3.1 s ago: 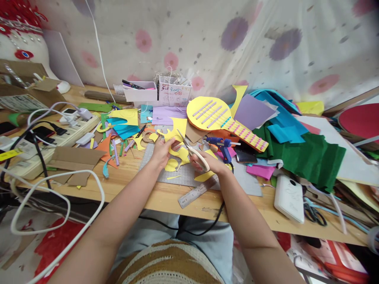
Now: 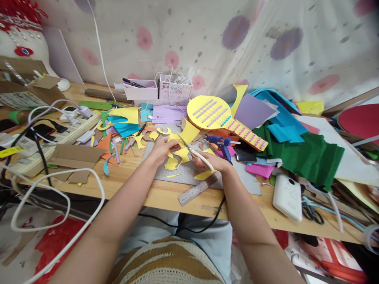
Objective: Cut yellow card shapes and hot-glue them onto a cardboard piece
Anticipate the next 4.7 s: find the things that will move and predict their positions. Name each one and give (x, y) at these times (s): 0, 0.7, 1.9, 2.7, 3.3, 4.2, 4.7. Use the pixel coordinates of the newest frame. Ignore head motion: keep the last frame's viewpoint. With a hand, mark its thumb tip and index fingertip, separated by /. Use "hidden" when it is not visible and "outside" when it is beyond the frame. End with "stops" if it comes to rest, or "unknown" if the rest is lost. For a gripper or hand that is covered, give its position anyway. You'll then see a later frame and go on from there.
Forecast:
curved yellow card piece: (180, 136) (181, 139) (178, 129) (173, 133) stops
left hand: (181, 141)/(180, 141) (182, 144)/(181, 143) (180, 135)/(178, 140) (177, 135)/(172, 137) (181, 136)/(176, 141) stops
right hand: (192, 163)/(196, 162) (196, 162)/(199, 162) (188, 151)/(189, 158) (189, 156)/(191, 161) (187, 154)/(192, 159) (191, 153)/(194, 160) (193, 152)/(195, 160)

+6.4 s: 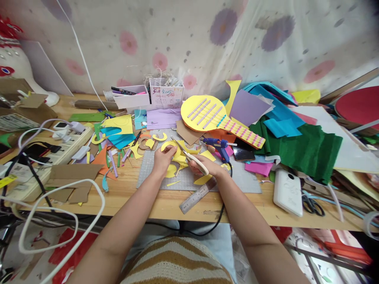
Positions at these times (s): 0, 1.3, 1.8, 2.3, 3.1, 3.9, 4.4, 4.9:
white-handled scissors: (191, 157) (192, 158) (192, 158) (191, 159) (193, 159) (194, 159) (194, 149) (192, 153)
curved yellow card piece: (169, 144) (167, 144) (167, 144) (170, 148) (171, 148) (170, 150) (179, 154) (179, 153)
left hand: (177, 147)/(174, 149) (176, 146)/(171, 147) (174, 147)/(171, 146) (177, 149)/(175, 150) (177, 150)/(174, 151) (177, 152)/(173, 152) (184, 162)/(182, 157) (183, 154)/(181, 154)

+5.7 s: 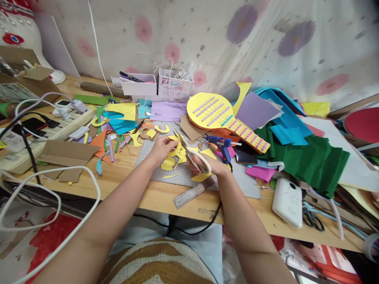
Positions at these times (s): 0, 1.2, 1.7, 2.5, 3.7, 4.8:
white-handled scissors: (191, 152) (195, 153) (197, 154) (198, 153) (195, 142) (193, 156)
curved yellow card piece: (176, 144) (177, 143) (177, 144) (178, 145) (180, 153) (177, 152)
left hand: (181, 141)/(178, 143) (182, 144)/(180, 145) (183, 146)/(181, 149) (182, 147)/(181, 149) (186, 149)/(182, 149) (180, 146)/(175, 148)
right hand: (194, 158)/(192, 164) (194, 161)/(198, 163) (196, 162)/(199, 163) (198, 160)/(201, 161) (183, 151)/(189, 149) (190, 168)/(196, 168)

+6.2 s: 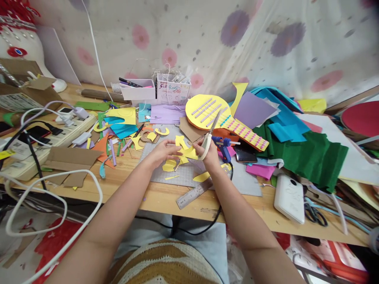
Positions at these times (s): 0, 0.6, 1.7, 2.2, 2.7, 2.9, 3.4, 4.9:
white-handled scissors: (209, 136) (204, 138) (194, 155) stops
curved yellow card piece: (188, 151) (183, 140) (177, 134) (177, 130) (177, 130) (176, 130) (176, 130) (180, 132)
left hand: (185, 149)/(181, 146) (187, 146)/(182, 143) (177, 139)/(172, 141) (176, 138)/(171, 142) (176, 138)/(171, 142) (176, 138)/(171, 142) (176, 138)/(170, 142) (181, 141)/(177, 142)
right hand: (191, 144)/(200, 144) (188, 146)/(196, 146) (196, 165)/(198, 165) (191, 164)/(196, 166) stops

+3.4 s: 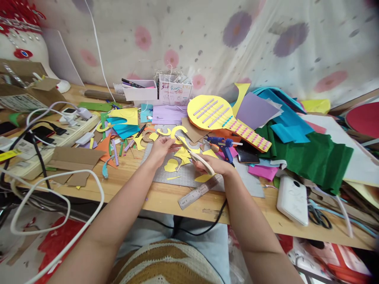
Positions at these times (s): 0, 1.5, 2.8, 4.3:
curved yellow card piece: (178, 130) (182, 132) (185, 143) (184, 142)
left hand: (178, 139)/(172, 143) (183, 142)/(179, 143) (182, 148)/(179, 149) (180, 145)/(178, 147)

